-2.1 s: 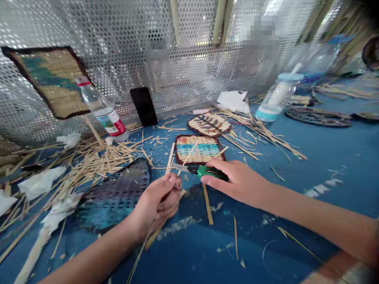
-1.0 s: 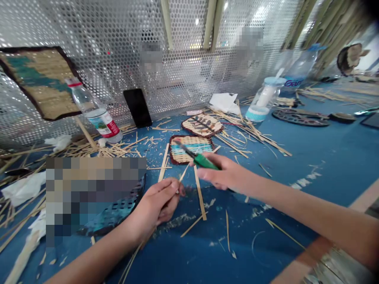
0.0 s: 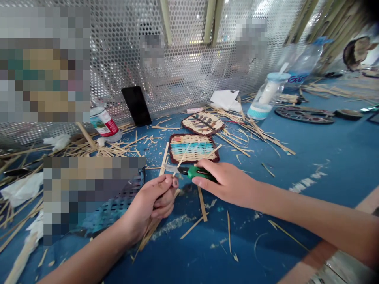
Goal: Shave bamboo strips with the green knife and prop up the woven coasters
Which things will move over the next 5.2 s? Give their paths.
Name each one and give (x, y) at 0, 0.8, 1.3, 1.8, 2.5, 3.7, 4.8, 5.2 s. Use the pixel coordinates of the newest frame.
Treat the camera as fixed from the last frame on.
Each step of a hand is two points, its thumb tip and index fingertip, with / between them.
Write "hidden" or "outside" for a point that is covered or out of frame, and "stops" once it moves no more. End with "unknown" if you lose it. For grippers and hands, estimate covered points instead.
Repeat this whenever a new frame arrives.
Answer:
green utility knife: (195, 172) (208, 143) (218, 153) (200, 169) (200, 163) (213, 151) (244, 111) (201, 174)
thin bamboo strip: (174, 175) (177, 179) (185, 196) (175, 175) (172, 174) (179, 177) (171, 174) (176, 176)
left hand: (173, 177)/(179, 188) (176, 181)/(180, 194) (191, 191)/(194, 198) (174, 180)/(176, 188) (169, 177)/(172, 186) (178, 181)/(181, 192) (169, 179)/(168, 192) (173, 180)/(175, 192)
right hand: (195, 180)/(195, 170) (209, 150)/(211, 150) (202, 161)/(207, 161) (196, 179)/(198, 167) (195, 176)/(202, 163) (202, 161)/(208, 160) (242, 114)/(239, 116) (197, 184)/(199, 176)

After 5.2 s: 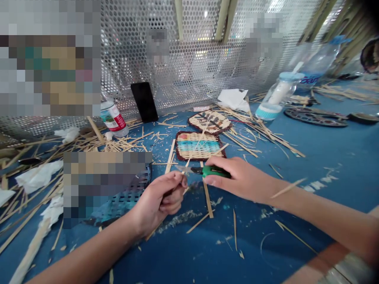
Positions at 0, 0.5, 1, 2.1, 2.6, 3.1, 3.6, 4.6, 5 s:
green utility knife: (209, 171) (237, 123) (223, 158) (248, 133) (208, 168) (204, 171) (204, 172) (237, 124) (216, 158)
thin bamboo strip: (184, 171) (184, 176) (195, 184) (199, 181) (184, 172) (182, 171) (177, 170) stops
left hand: (180, 176)/(183, 187) (181, 180)/(180, 191) (194, 186)/(196, 201) (193, 186)/(197, 201) (180, 175)/(183, 189) (179, 175)/(179, 186) (175, 172)/(177, 183) (177, 174)/(177, 186) (170, 167)/(192, 171)
right hand: (205, 180)/(206, 173) (229, 130)/(236, 135) (208, 165)/(206, 173) (229, 136)/(230, 137) (206, 177)/(206, 165) (202, 180)/(204, 170) (202, 182)/(202, 172) (224, 134)/(226, 134) (211, 166)/(210, 157)

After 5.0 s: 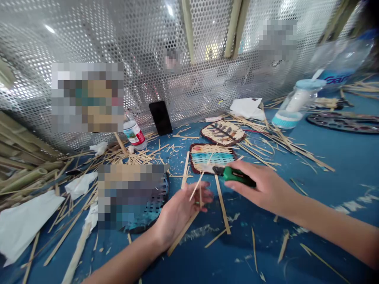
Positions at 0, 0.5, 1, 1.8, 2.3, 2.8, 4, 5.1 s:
green utility knife: (231, 174) (220, 185) (249, 145) (244, 170) (294, 124) (244, 152) (271, 129) hidden
thin bamboo strip: (195, 188) (197, 189) (203, 192) (213, 203) hidden hidden hidden hidden
left hand: (188, 183)/(208, 186) (199, 193)/(205, 207) (204, 198)/(210, 215) (214, 211)/(221, 228) (228, 253)/(240, 247) (220, 256)/(231, 248) (179, 131)/(176, 132) (203, 158)/(200, 150)
right hand: (226, 182)/(225, 172) (221, 195)/(219, 181) (242, 153)/(243, 146) (228, 181)/(230, 181) (291, 127)/(298, 128) (241, 155)/(239, 151) (268, 135)/(270, 136) unknown

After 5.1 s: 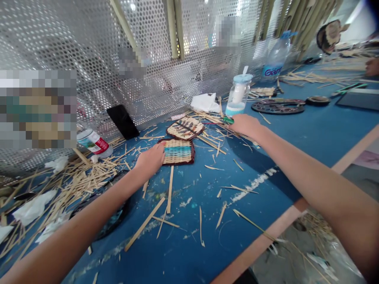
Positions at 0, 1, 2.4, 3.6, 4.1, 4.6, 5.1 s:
green utility knife: hidden (225, 121) (210, 136) (197, 148) (190, 147) (162, 182) (165, 190)
long bamboo strip: hidden hidden hidden (162, 204) (129, 217) (123, 223) (127, 224)
left hand: (166, 156)/(164, 150) (191, 155)/(186, 157) (184, 140)/(188, 130) (146, 233)/(154, 234) (128, 220)/(135, 224) (121, 225)/(122, 235) (122, 231)/(123, 241)

